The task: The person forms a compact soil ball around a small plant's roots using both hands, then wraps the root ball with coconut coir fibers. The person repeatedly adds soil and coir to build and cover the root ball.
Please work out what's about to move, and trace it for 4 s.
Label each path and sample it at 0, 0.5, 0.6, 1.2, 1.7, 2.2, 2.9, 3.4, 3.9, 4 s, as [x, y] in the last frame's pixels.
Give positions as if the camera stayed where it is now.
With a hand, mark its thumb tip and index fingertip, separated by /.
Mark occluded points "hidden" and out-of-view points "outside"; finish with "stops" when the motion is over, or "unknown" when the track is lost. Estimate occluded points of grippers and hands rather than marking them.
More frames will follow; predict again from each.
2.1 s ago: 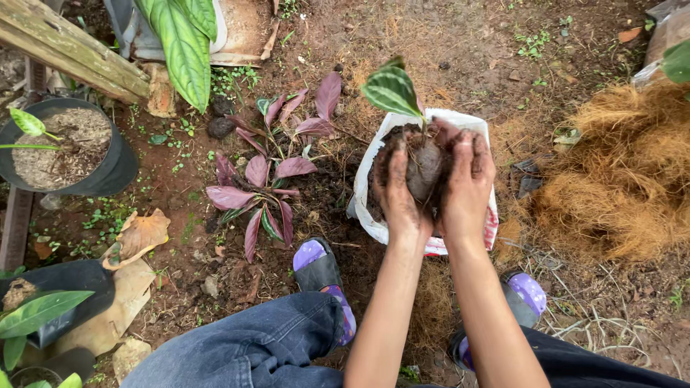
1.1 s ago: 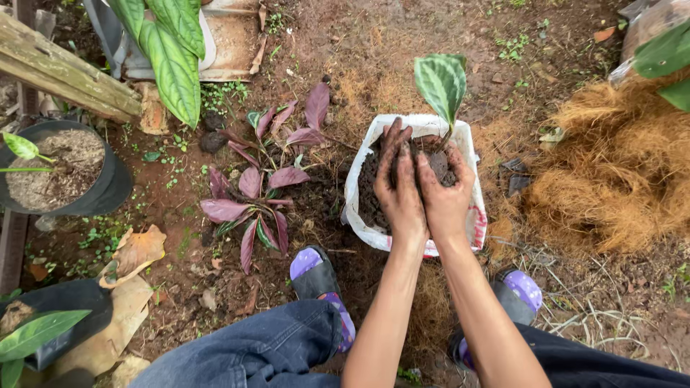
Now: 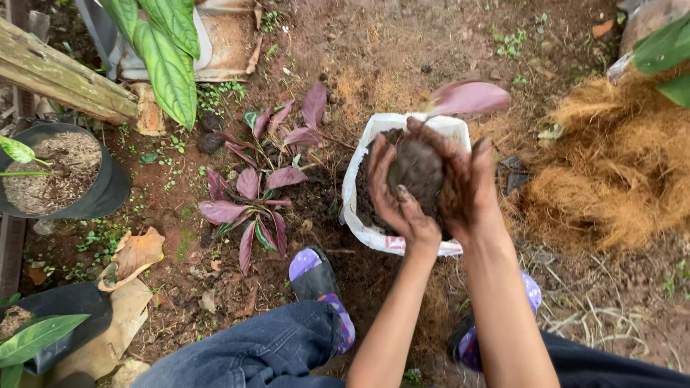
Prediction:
soil ball with small leafy plant: [416, 169] [425, 166] [433, 163] [424, 168] [429, 168] [431, 170] [454, 168] [416, 168] [366, 167] [366, 165]
left hand: [397, 177]/[387, 149] [405, 164]/[408, 148] [404, 162]/[407, 142] [400, 157]/[407, 153] [396, 165]/[411, 143] [389, 157]/[402, 146] [380, 157]/[392, 129] [381, 160]/[398, 135] [327, 154]/[342, 134] [330, 152]/[346, 135]
right hand: [483, 147]/[422, 129] [417, 152]/[419, 138] [426, 144]/[426, 131] [416, 156]/[430, 134] [462, 158]/[449, 145] [470, 169]/[446, 144] [489, 144]/[453, 137] [447, 150]/[437, 137] [397, 191]/[420, 152] [391, 202]/[411, 161]

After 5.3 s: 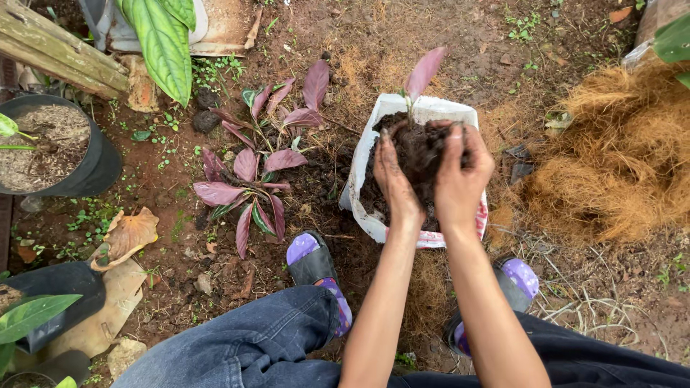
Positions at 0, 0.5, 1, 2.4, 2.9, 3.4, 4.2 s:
soil ball with small leafy plant: [416, 152] [405, 152] [437, 151] [409, 151] [441, 154] [433, 160] [463, 156]
left hand: [383, 145]/[397, 130] [377, 147]/[388, 132] [439, 150]/[432, 129] [398, 150]/[393, 128] [417, 140]/[425, 118] [403, 150]/[410, 128] [426, 146]/[437, 120]
right hand: [460, 130]/[441, 127] [446, 146]/[439, 118] [459, 135]/[446, 138] [429, 142]/[434, 121] [446, 137]/[444, 124] [439, 136]/[444, 117] [506, 151]/[489, 115]

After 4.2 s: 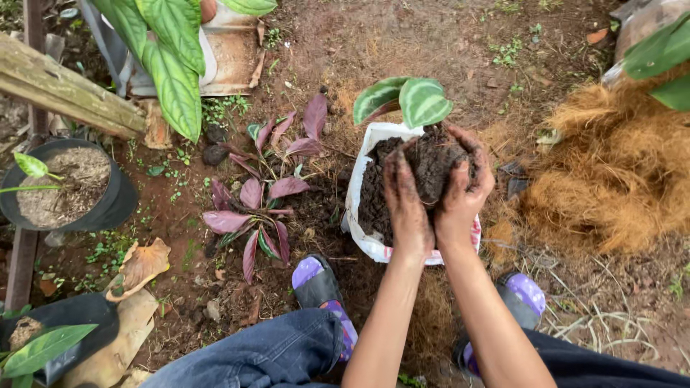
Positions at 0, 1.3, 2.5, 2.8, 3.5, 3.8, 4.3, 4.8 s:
soil ball with small leafy plant: [434, 167] [428, 167] [410, 162] [416, 169] [430, 171] [409, 165] [382, 163] [369, 166]
left hand: [398, 160]/[409, 135] [409, 164]/[413, 147] [385, 158]/[384, 144] [371, 155]/[390, 133] [387, 159]/[401, 138] [390, 165]/[396, 147] [348, 156]/[350, 142] [327, 163]/[337, 148]
right hand: [470, 160]/[457, 127] [462, 147]/[442, 144] [422, 152]/[426, 133] [441, 153]/[432, 127] [427, 162]/[433, 146] [429, 155]/[430, 138] [438, 146]/[425, 132] [399, 236]/[399, 204]

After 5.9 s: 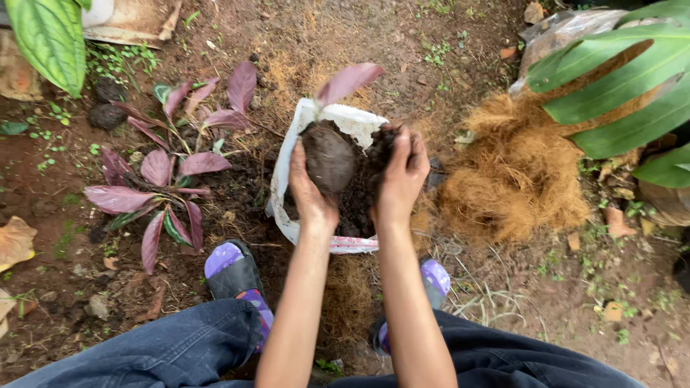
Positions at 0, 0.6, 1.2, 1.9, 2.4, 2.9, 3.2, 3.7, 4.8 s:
soil ball with small leafy plant: [328, 157] [351, 158] [363, 159] [358, 168] [367, 169] [370, 169] [370, 155] [375, 147] [379, 163]
left hand: [298, 151]/[309, 136] [325, 155]/[342, 134] [346, 161]/[343, 143] [341, 151]/[354, 137] [336, 142]/[353, 139] [338, 145]/[355, 145] [341, 138]/[347, 129] [319, 153]/[340, 125] [338, 136]/[368, 129]
right hand: [403, 132]/[395, 123] [346, 163]/[346, 127] [372, 139]/[376, 133] [369, 134]/[368, 136] [416, 130]/[394, 116] [369, 147]/[371, 127] [364, 152]/[374, 132] [410, 140]/[395, 123] [368, 151]/[375, 136]

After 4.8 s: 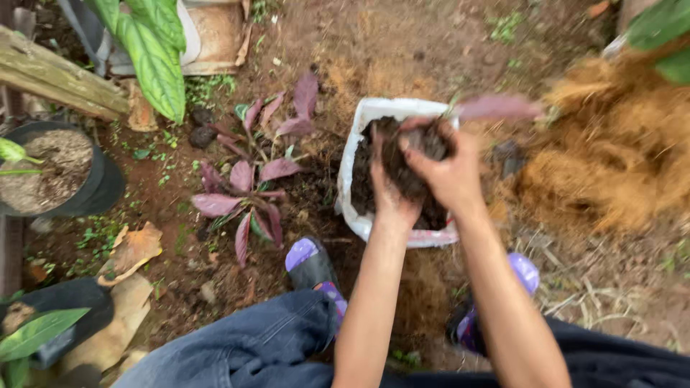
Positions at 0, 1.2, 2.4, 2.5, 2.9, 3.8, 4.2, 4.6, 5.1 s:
soil ball with small leafy plant: [415, 154] [413, 157] [341, 154] [343, 161] [358, 155] [382, 158] [389, 155] [398, 154] [408, 159]
left hand: [372, 131]/[404, 120] [389, 133]/[400, 135] [298, 150]/[317, 128] [295, 148]/[314, 128] [316, 150]/[332, 132] [353, 152]/[367, 135] [355, 151]/[367, 134] [373, 156]/[381, 141] [357, 146]/[365, 128]
right hand: [401, 143]/[407, 127] [409, 144]/[413, 132] [369, 186]/[384, 149] [368, 208]/[379, 163] [372, 205]/[375, 189] [383, 153]/[378, 131] [413, 152]/[432, 111] [391, 144]/[405, 135] [418, 137]/[414, 124]

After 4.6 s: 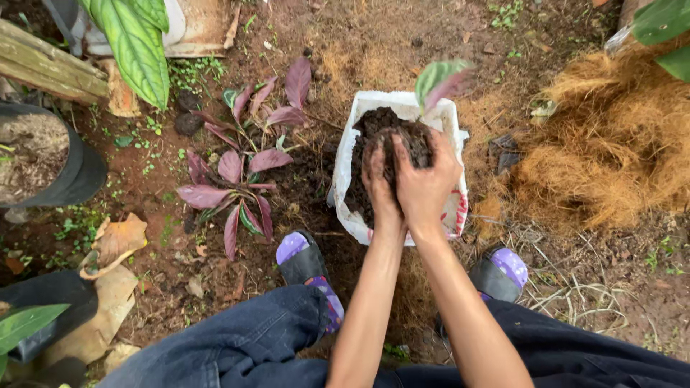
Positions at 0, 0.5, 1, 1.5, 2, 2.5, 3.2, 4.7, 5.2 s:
soil ball with small leafy plant: [403, 154] [414, 160] [407, 155] [408, 155] [398, 160] [397, 153] [406, 158] [377, 162] [393, 167]
left hand: [378, 156]/[386, 140] [362, 145]/[370, 126] [376, 138]/[390, 124] [378, 149]/[393, 137] [358, 149]/[387, 136] [354, 149]/[378, 131] [366, 145]/[374, 132] [362, 159]/[359, 139] [352, 135]/[384, 130]
right hand: [397, 144]/[411, 136] [426, 138]/[422, 124] [426, 140]/[425, 128] [389, 147]/[409, 132] [393, 155]/[407, 134] [400, 151]/[436, 117] [390, 162]/[412, 132] [360, 176]/[393, 116] [374, 190]/[398, 129]

